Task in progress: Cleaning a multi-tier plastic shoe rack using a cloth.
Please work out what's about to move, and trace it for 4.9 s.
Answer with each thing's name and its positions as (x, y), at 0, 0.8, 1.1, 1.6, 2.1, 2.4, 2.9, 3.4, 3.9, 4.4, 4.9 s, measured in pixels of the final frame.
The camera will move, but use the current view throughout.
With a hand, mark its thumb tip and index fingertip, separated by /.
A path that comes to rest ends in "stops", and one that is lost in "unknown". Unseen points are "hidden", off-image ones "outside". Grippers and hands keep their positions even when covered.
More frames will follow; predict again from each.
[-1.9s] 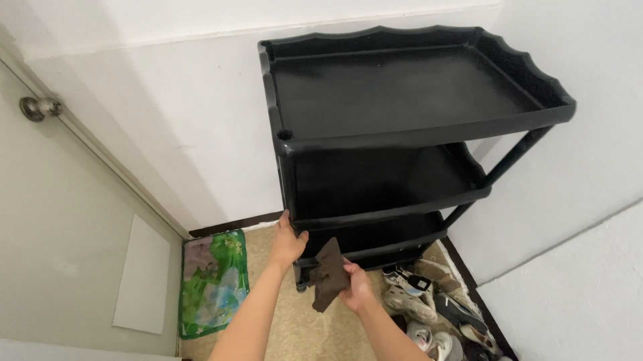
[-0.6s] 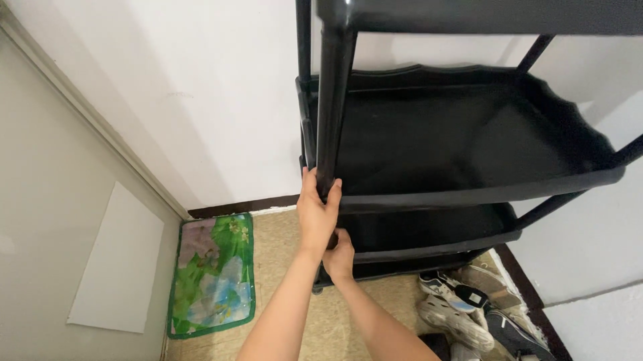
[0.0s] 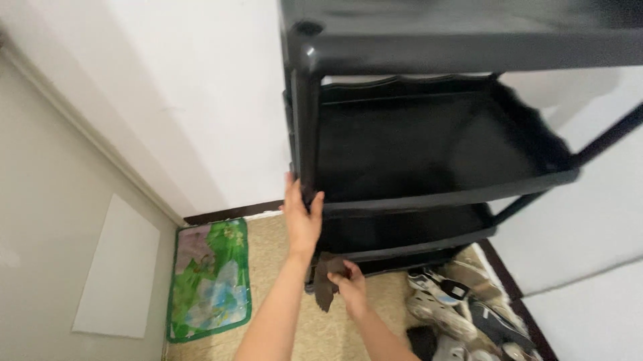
brown cloth: (327, 279) (402, 307) (409, 301) (421, 293) (375, 255) (372, 260) (366, 269) (457, 243) (478, 224) (429, 234) (377, 231)
left hand: (320, 193)/(299, 175) (356, 231)/(323, 195) (375, 227)/(361, 194) (394, 219)/(384, 196) (395, 211)/(390, 190) (402, 210)/(397, 194) (412, 202)/(407, 187) (407, 206)/(401, 191) (406, 202)/(402, 190) (410, 198)/(407, 186) (414, 198)/(410, 184)
right hand: (330, 272)/(339, 261) (412, 300)/(420, 287) (418, 293)/(424, 279) (428, 282)/(429, 265) (377, 253)/(368, 233) (344, 254)/(343, 241) (366, 258)/(361, 249) (466, 251)/(454, 231) (490, 218)/(484, 211) (425, 221)/(434, 217) (378, 226)/(372, 221)

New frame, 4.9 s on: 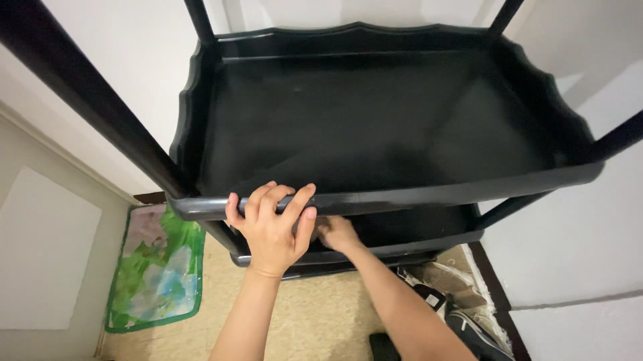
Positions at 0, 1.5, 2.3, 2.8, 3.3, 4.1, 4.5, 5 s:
brown cloth: (318, 232) (333, 252) (407, 249) (408, 253) (435, 257) (500, 221) hidden hidden
left hand: (313, 206)/(311, 187) (304, 205)/(302, 184) (303, 197)/(293, 161) (292, 249)/(276, 191) (283, 267)/(258, 179) (381, 343)/(342, 52) unknown
right hand: (318, 226)/(314, 220) (360, 267)/(343, 252) (432, 248)/(424, 237) (450, 248)/(435, 234) (499, 241)/(464, 216) (636, 162)/(555, 140) unknown

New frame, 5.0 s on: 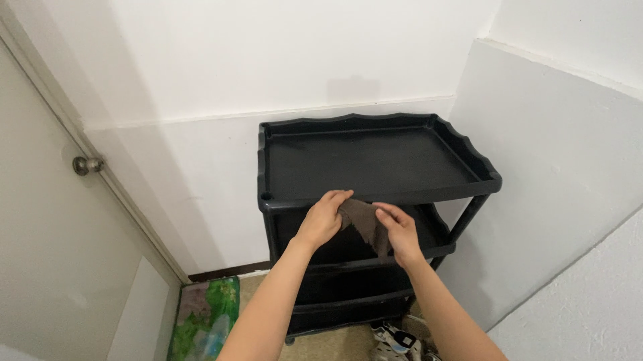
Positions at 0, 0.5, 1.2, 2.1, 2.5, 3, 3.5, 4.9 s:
brown cloth: (365, 222) (353, 192) (339, 198) (345, 181) (347, 193) (427, 190) (502, 194) (440, 273)
left hand: (334, 213)/(351, 192) (334, 180)/(339, 174) (328, 158)/(333, 172) (316, 171)/(314, 169) (316, 181)/(307, 178) (314, 185)/(300, 181) (321, 186)/(305, 182) (433, 286)/(433, 246)
right hand: (379, 210)/(373, 205) (368, 180)/(366, 176) (374, 188)/(369, 200) (330, 185)/(335, 175) (344, 203)/(349, 191) (437, 193)/(445, 184) (506, 213)/(515, 206) (448, 254)/(450, 266)

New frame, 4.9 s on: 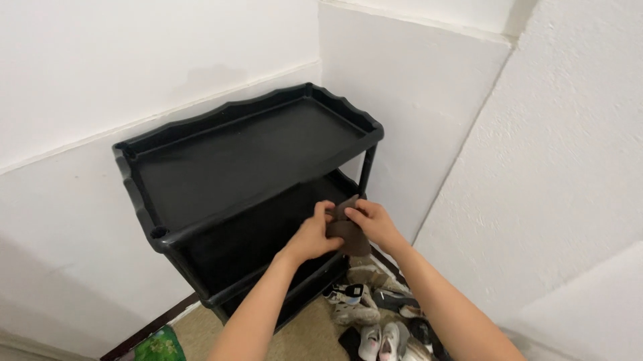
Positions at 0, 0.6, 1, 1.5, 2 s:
brown cloth: (347, 230) (295, 197) (213, 163) (228, 187) (228, 187)
left hand: (344, 244)/(332, 208) (281, 194)/(291, 185) (242, 176)/(226, 153) (292, 208)/(272, 180) (348, 247)/(335, 219)
right hand: (348, 210)/(354, 219) (364, 233)/(357, 229) (383, 239)/(374, 238) (397, 248)/(390, 247) (414, 261)/(406, 259)

